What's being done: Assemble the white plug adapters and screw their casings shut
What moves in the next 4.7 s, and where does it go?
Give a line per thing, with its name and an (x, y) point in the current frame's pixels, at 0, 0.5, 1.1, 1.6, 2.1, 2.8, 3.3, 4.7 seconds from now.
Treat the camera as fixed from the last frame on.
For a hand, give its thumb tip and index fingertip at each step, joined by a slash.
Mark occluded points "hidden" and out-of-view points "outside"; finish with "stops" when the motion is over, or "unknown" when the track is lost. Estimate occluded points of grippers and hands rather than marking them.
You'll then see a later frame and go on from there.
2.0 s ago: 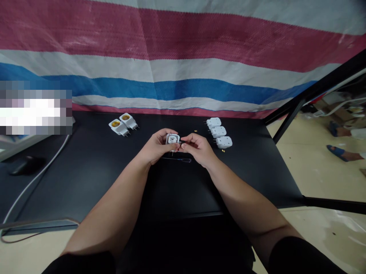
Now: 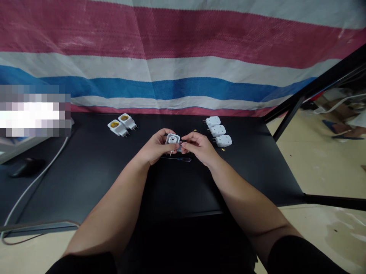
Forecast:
left hand: (180, 146)/(174, 136) (179, 146)/(173, 134) (178, 146)/(173, 134) (179, 147)/(174, 135) (179, 147)/(174, 135) (181, 147)/(180, 138) (176, 142)/(174, 133) (172, 140)/(172, 131)
right hand: (179, 144)/(182, 141) (180, 144)/(182, 140) (181, 143)/(183, 139) (180, 144)/(182, 140) (179, 146)/(180, 142) (183, 143)/(181, 141) (190, 142)/(188, 143) (198, 142)/(190, 139)

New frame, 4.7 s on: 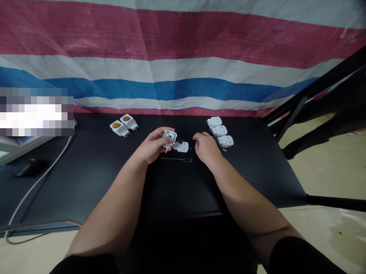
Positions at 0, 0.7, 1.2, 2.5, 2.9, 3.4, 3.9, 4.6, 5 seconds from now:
white plug adapter body: (170, 138) (170, 138) (172, 139) (171, 138) (173, 139) (177, 143) (179, 144) (180, 144) (181, 145)
small brass contact: (196, 136) (195, 144) (196, 147) (195, 148) hidden hidden hidden hidden hidden
left hand: (173, 141)/(174, 131) (173, 142)/(174, 132) (174, 144)/(175, 133) (173, 143)/(174, 132) (174, 143)/(175, 131) (178, 147)/(178, 137) (181, 149)/(182, 138) (185, 153)/(186, 140) (186, 154)/(188, 141)
right hand: (200, 143)/(192, 140) (199, 145)/(193, 146) (200, 148)/(193, 147) (197, 149)/(194, 150) (195, 146)/(192, 147) (187, 143)/(184, 141) (186, 143)/(184, 144) (185, 145)/(186, 147) (187, 147)/(187, 148)

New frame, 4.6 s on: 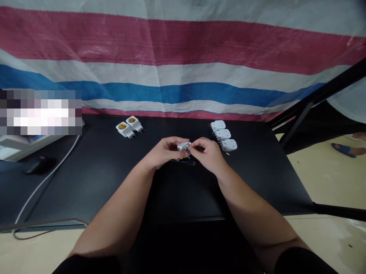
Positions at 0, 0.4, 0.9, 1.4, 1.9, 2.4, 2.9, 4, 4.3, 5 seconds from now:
white plug adapter body: (184, 146) (185, 148) (185, 148) (180, 143) (182, 144) (185, 148) (184, 146) (184, 142) (170, 131) (174, 137)
left hand: (188, 156)/(190, 143) (190, 156)/(192, 144) (188, 153)/(190, 141) (180, 145)/(181, 135) (183, 148)/(184, 138) (187, 152)/(190, 142) (185, 150)/(188, 140) (185, 150)/(190, 145) (176, 135)/(170, 125) (175, 138)/(172, 132)
right hand: (189, 148)/(189, 149) (190, 150)/(191, 151) (187, 147)/(192, 147) (195, 153)/(193, 151) (190, 143)/(189, 143) (184, 148)/(191, 148) (187, 144)/(191, 144) (190, 141)/(182, 143) (188, 150)/(183, 146) (201, 148)/(193, 148)

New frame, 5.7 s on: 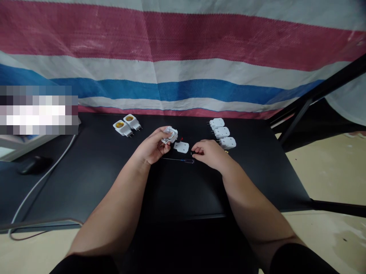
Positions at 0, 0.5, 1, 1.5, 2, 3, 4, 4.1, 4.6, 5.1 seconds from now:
white plug adapter body: (170, 135) (169, 135) (169, 135) (168, 133) (169, 134) (181, 144) (176, 138) stops
left hand: (172, 135)/(169, 129) (172, 135)/(168, 129) (171, 135)/(168, 129) (170, 133)/(166, 128) (171, 134)/(167, 128) (184, 156)/(186, 137) (181, 148)/(176, 132) (180, 148)/(174, 131) (182, 149)/(176, 132) (184, 149)/(177, 132)
right hand: (194, 156)/(191, 153) (189, 155)/(186, 154) (185, 153)/(185, 154) (191, 153)/(187, 152) (196, 153)/(192, 156) (188, 143)/(187, 143) (184, 146)/(189, 142) (186, 145)/(190, 141) (183, 145)/(185, 145) (183, 144)/(185, 146)

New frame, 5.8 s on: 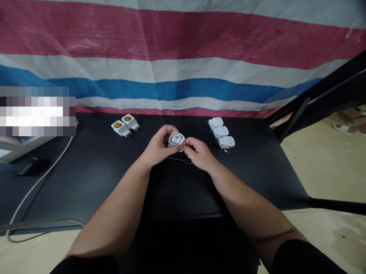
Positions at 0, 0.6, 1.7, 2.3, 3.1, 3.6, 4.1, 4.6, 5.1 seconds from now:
right hand: (181, 147)/(183, 149) (184, 146)/(185, 149) (184, 147)/(184, 150) (183, 149)/(184, 152) (183, 152)/(183, 157) (183, 154)/(183, 158) (184, 154)/(185, 158) (184, 153)/(185, 157) (184, 152)/(185, 155)

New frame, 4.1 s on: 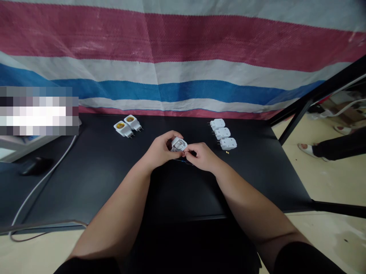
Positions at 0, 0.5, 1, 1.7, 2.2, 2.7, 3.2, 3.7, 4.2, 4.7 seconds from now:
white plug adapter body: (179, 145) (178, 144) (178, 143) (177, 143) (178, 143) (178, 143) (178, 142) (173, 140) stops
left hand: (182, 155)/(182, 141) (183, 154)/(181, 139) (183, 154)/(181, 139) (183, 154)/(180, 138) (184, 154)/(180, 139) (184, 155)/(181, 138) (183, 154)/(180, 137) (182, 150)/(175, 135) stops
right hand: (186, 155)/(186, 160) (186, 154)/(187, 158) (186, 153)/(187, 157) (185, 152)/(184, 156) (185, 152)/(185, 157) (185, 152)/(185, 157) (184, 152)/(183, 156) (189, 147)/(182, 143) (185, 145)/(185, 141) (185, 145)/(184, 140)

